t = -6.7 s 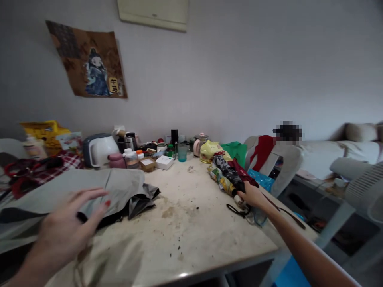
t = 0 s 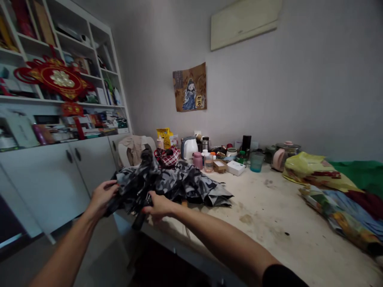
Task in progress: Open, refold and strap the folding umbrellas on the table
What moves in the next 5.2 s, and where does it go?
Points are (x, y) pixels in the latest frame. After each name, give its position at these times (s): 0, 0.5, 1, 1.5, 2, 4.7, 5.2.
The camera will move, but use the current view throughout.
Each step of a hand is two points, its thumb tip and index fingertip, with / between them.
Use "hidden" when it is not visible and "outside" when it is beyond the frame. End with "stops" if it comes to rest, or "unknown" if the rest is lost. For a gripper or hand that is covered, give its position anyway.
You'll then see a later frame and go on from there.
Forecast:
gray camouflage umbrella: (153, 183) (178, 184) stops
yellow floral umbrella: (335, 217) (335, 217) (350, 221) (311, 184) (253, 178) (346, 169) (310, 162)
left hand: (119, 185)/(118, 182) (179, 193)/(180, 190) (299, 233)/(303, 237) (275, 196)/(269, 198) (255, 183)/(249, 189) (229, 160)/(221, 160) unknown
right hand: (140, 214)/(142, 200) (293, 207)/(288, 205) (371, 259)/(376, 252) (330, 216)/(314, 207) (277, 220)/(272, 196) (346, 197)/(345, 202) unknown

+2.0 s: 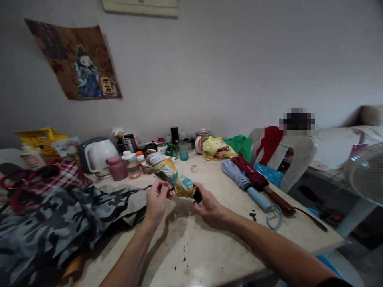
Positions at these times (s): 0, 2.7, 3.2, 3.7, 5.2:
yellow floral umbrella: (169, 175) (227, 147) (210, 146) (192, 146) (138, 111)
left hand: (170, 181)/(167, 188) (111, 175)/(108, 175) unknown
right hand: (194, 204)/(190, 184) (227, 168)/(228, 171) unknown

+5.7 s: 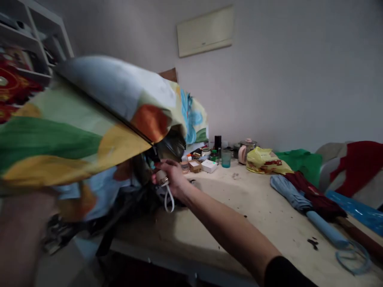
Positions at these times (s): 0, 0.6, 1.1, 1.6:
yellow floral umbrella: (111, 132) (137, 179) stops
light blue umbrella: (299, 201) (299, 201) (297, 197) (259, 157)
right hand: (150, 164)/(160, 161) (194, 200)/(192, 198) (320, 231)/(320, 225) (272, 203)/(264, 196)

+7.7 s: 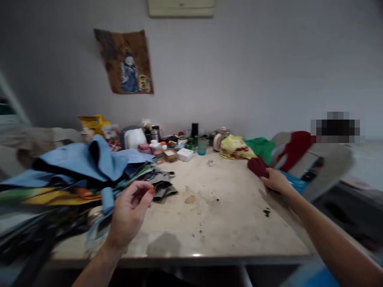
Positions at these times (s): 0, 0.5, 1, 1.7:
maroon umbrella: (262, 170) (270, 176) (189, 167) (190, 159)
left hand: (154, 191)/(151, 190) (216, 187)/(214, 188) (198, 177)/(199, 170) (190, 167)/(185, 180)
right hand: (260, 178)/(263, 174) (271, 188)/(273, 189) (216, 185)/(213, 174) (210, 198)/(209, 190)

